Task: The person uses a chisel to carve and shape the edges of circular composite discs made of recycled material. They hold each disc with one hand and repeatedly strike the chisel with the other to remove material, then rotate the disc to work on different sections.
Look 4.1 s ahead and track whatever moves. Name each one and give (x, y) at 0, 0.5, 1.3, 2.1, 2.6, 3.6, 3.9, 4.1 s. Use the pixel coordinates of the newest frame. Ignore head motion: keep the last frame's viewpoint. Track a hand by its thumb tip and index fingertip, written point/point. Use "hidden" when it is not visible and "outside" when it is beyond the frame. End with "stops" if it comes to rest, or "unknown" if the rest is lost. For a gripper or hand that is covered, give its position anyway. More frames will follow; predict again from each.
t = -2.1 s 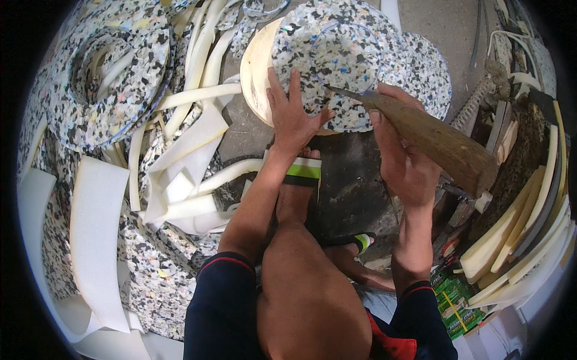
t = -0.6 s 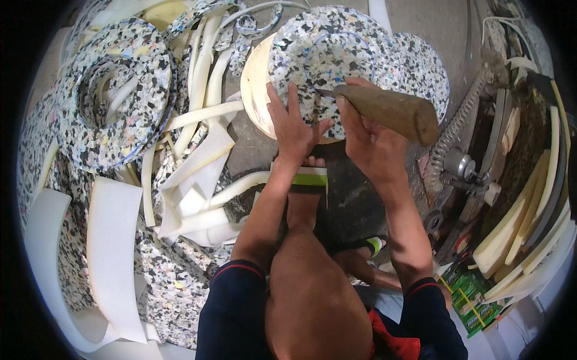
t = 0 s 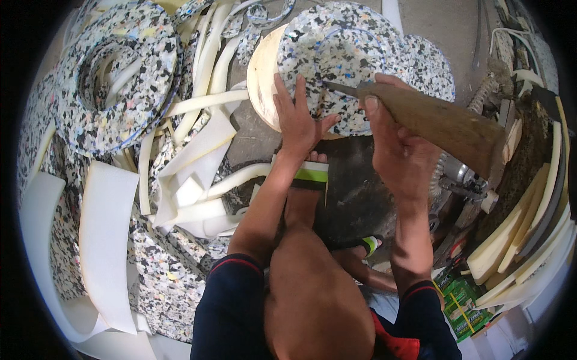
long knife with light wooden handle: (410, 113) (408, 99) (406, 93) (407, 91) (382, 95) (405, 105) (427, 115) (400, 101)
left hand: (338, 119)/(298, 78) (337, 119)/(299, 77) (336, 117)/(299, 76) (336, 118)/(299, 77) (302, 58)/(272, 49) (329, 113)/(292, 69) stops
right hand: (363, 103)/(367, 83) (361, 92)/(367, 72) (363, 89)/(369, 71) (359, 76)/(369, 59) (344, 86)/(352, 72) (371, 115)/(370, 100) (382, 112)/(380, 93) (369, 105)/(367, 89)

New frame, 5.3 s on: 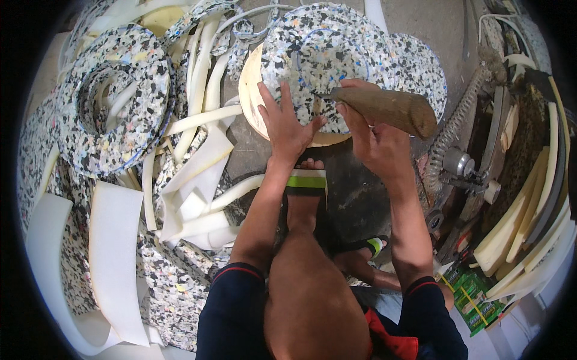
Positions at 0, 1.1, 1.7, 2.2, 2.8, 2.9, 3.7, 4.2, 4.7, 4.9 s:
long knife with light wooden handle: (374, 105) (390, 111) (372, 99) (385, 97) (377, 88) (369, 82) (367, 81) (364, 80) (394, 133) (402, 152)
speckled foam disc with cut centre: (326, 68) (326, 69) (326, 70) (326, 70) (326, 69) (325, 69) (326, 68) (327, 66) (335, 78) (329, 68)
right hand: (344, 110)/(341, 100) (344, 112)/(347, 94) (336, 96)/(343, 76) (337, 96)/(342, 81) (335, 89)/(340, 70) (330, 85)/(334, 65) (330, 81)/(339, 64) (326, 78)/(334, 63) (359, 129)/(368, 104) (371, 137)/(374, 112)

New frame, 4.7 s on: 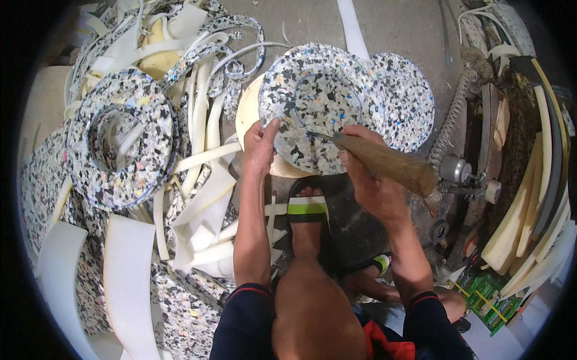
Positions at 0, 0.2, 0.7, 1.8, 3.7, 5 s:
long knife with light wooden handle: (374, 157) (384, 172) (373, 144) (382, 145) (355, 138) (345, 124)
speckled foam disc with cut centre: (323, 108) (317, 100) (313, 103) stops
left hand: (275, 119)/(277, 121) (287, 136)/(288, 139) (315, 149)/(275, 113) (318, 148)/(277, 114) stops
right hand: (342, 157)/(347, 134) (354, 163)/(353, 140) (347, 152)/(344, 133) (347, 150)/(346, 136) (327, 147)/(324, 133) (310, 132)/(315, 110)

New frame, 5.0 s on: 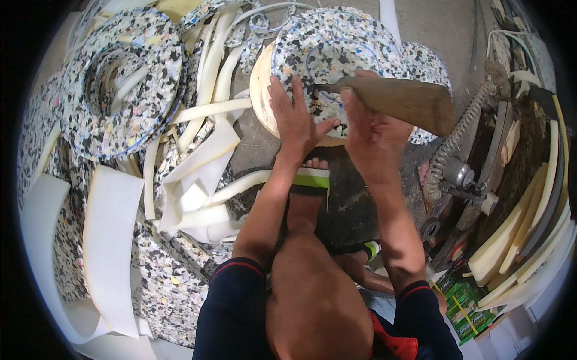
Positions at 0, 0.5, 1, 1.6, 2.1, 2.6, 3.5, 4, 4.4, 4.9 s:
long knife with light wooden handle: (383, 97) (395, 100) (388, 92) (369, 79) (392, 122) (404, 140) (404, 145) (407, 140) (408, 134) (401, 127)
speckled foam disc with cut centre: (337, 72) (336, 72) (336, 71) (336, 66) (344, 75) (354, 82) stops
left hand: (335, 121)/(294, 78) (335, 120)/(295, 78) (337, 122)/(295, 76) (332, 119)/(296, 78) (295, 89)/(274, 84) (325, 119)/(294, 70) stops
right hand: (344, 97)/(354, 75) (351, 93)/(359, 75) (349, 85)/(358, 69) (334, 82)/(342, 71) (355, 113)/(361, 96) (374, 133)/(380, 114) (370, 131)/(373, 114) (370, 124)/(376, 105) (365, 117)/(375, 98) (364, 111)/(375, 95)

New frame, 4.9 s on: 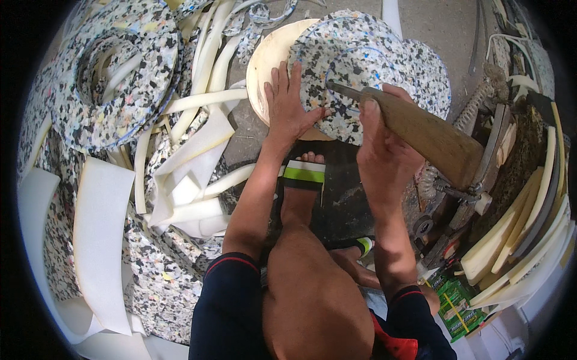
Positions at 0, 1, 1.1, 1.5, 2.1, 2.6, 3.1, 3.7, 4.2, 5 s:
long knife with light wooden handle: (406, 123) (496, 181) (487, 193) (412, 167) (398, 185) stops
speckled foam disc with cut centre: (353, 76) (357, 76) (358, 77) (360, 77) (358, 76) (360, 78) (360, 81) (405, 58) (349, 77) (169, 28)
small speckled foam round: hidden hidden hidden hidden (365, 79) (364, 77) (366, 79) (370, 106) (392, 249) (383, 257)
right hand: (367, 106)/(378, 90) (510, 193)/(516, 176) (503, 200)/(505, 186) (413, 163)/(416, 164) (381, 126)/(399, 118) (373, 125)/(396, 119) (370, 125)/(390, 121) (396, 152)/(430, 121) (406, 243)/(406, 235) (404, 167)/(412, 161)

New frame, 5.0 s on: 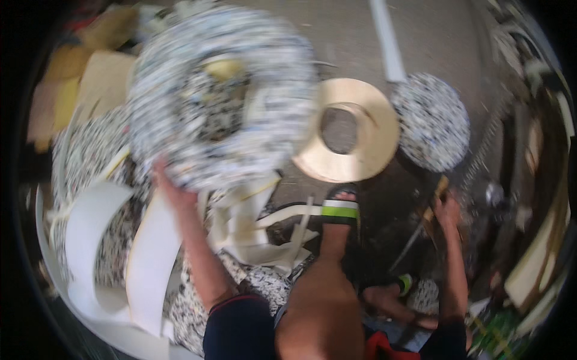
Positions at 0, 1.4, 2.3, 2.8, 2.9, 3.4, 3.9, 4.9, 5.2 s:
long knife with light wooden handle: (426, 219) (426, 219) (421, 211) (391, 214) stops
long knife with dark wooden handle: hidden hidden hidden (421, 217) (425, 221) (444, 217) (480, 186) (401, 100) (395, 99)
speckled foam disc with cut centre: (222, 99) (164, 135) stops
solid speckled foam disc: (429, 121) (362, 136) (339, 140) (343, 141) (344, 141) (346, 139) (337, 134) (339, 141) (340, 141)
left hand: (161, 161)/(164, 152) (317, 151)/(302, 139) (302, 143)/(284, 137) (284, 137)/(289, 142) (289, 134)/(292, 139) (300, 132)/(293, 134) (302, 157)/(297, 160) (349, 134)/(346, 117) (350, 134)/(346, 117)
right hand: (438, 200)/(446, 193) (402, 185)/(401, 185) (419, 203)/(431, 198) (412, 227)/(425, 214) (418, 231)/(430, 217) (431, 222)/(441, 212) (499, 206)/(508, 187) (411, 110)/(412, 96) (409, 108)/(409, 94)

